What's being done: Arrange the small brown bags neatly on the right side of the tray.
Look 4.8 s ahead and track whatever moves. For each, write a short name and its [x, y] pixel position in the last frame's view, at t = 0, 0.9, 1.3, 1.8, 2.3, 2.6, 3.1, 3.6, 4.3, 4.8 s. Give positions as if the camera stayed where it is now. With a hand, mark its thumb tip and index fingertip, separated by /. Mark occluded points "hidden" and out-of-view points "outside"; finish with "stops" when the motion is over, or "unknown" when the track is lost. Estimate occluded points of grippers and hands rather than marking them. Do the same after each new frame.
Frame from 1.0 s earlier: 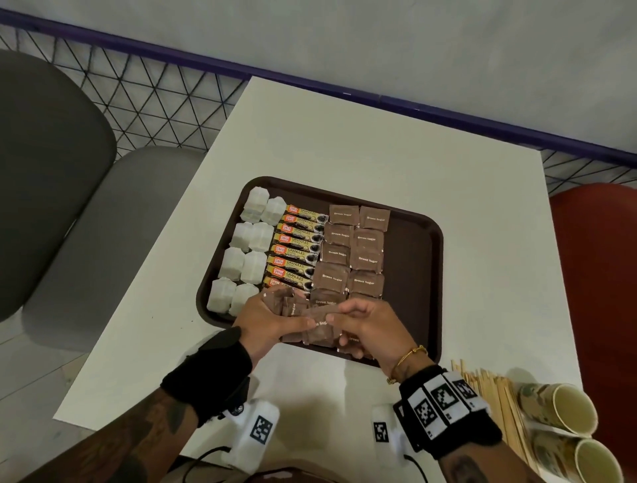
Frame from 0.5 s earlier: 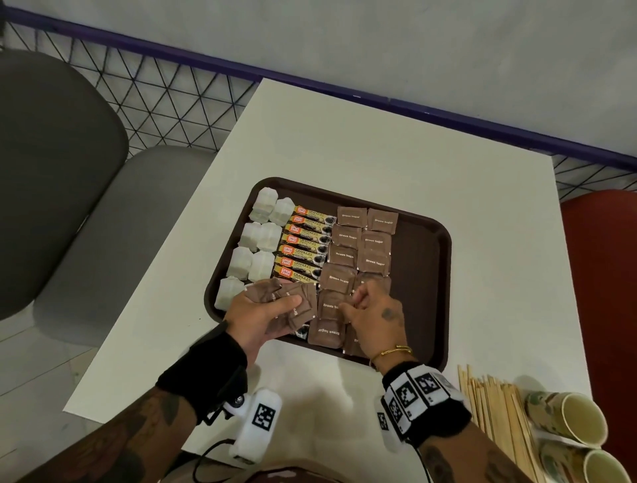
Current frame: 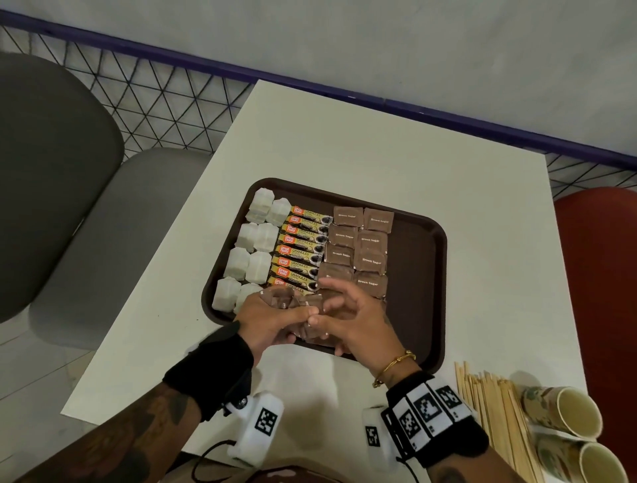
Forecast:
stack of brown sugar packets: [285, 300] [290, 303] [284, 298] [294, 304] [293, 296] [295, 298] [310, 300] [309, 301] [317, 301] [306, 296]
brown sugar packet: [314, 310] [318, 341] [325, 331] stops
brown sugar packet: hidden hidden hidden [326, 325] [331, 312] [348, 322] [366, 309] stops
brown sugar packet: hidden hidden hidden hidden hidden hidden hidden [352, 328] [360, 341] [360, 341]
left hand: [317, 308]/[305, 297] [314, 319]/[309, 302] [293, 301]/[286, 286] [322, 331]/[315, 296] [321, 312]/[310, 287] [319, 313]/[309, 288] [321, 315]/[319, 280] [328, 322]/[322, 286] [328, 317]/[322, 284] [319, 295]/[320, 276]
right hand: [312, 318]/[318, 286] [328, 334]/[329, 331] [335, 324]/[341, 323] [331, 302]/[330, 297] [339, 323]/[341, 304] [356, 326]/[360, 328] [378, 299]/[391, 311] [362, 326]/[363, 323] [371, 312]/[379, 327] [361, 305]/[363, 296]

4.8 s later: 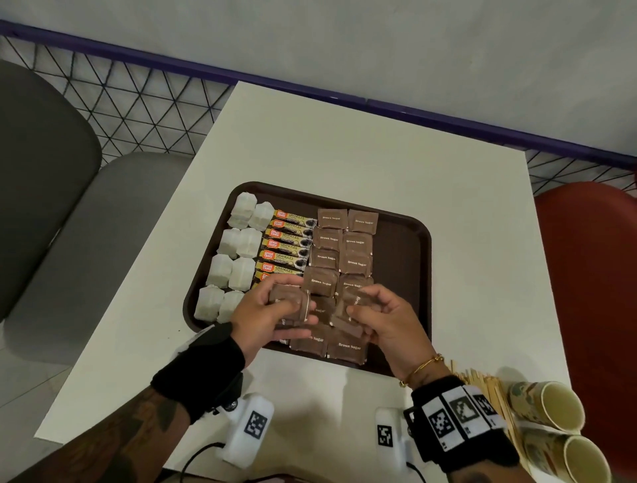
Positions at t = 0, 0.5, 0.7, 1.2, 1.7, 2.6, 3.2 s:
stack of brown sugar packets: [290, 303] [295, 282] [299, 282] [291, 269] [291, 271] [285, 264] [314, 259]
brown sugar packet: [351, 311] [333, 289] [339, 274] [357, 241] stops
brown sugar packet: hidden hidden hidden [307, 267] [321, 268] [330, 212] [330, 212]
left hand: [303, 301]/[304, 282] [322, 292]/[311, 273] [313, 286]/[310, 267] [309, 279]/[299, 249] [319, 284]/[305, 255] [267, 247]/[295, 248] [298, 260]/[298, 256]
right hand: [346, 310]/[347, 300] [342, 293]/[345, 283] [354, 274]/[355, 270] [366, 236]/[370, 236] [327, 267]/[330, 272] [309, 249]/[317, 261] [323, 256]/[328, 255]

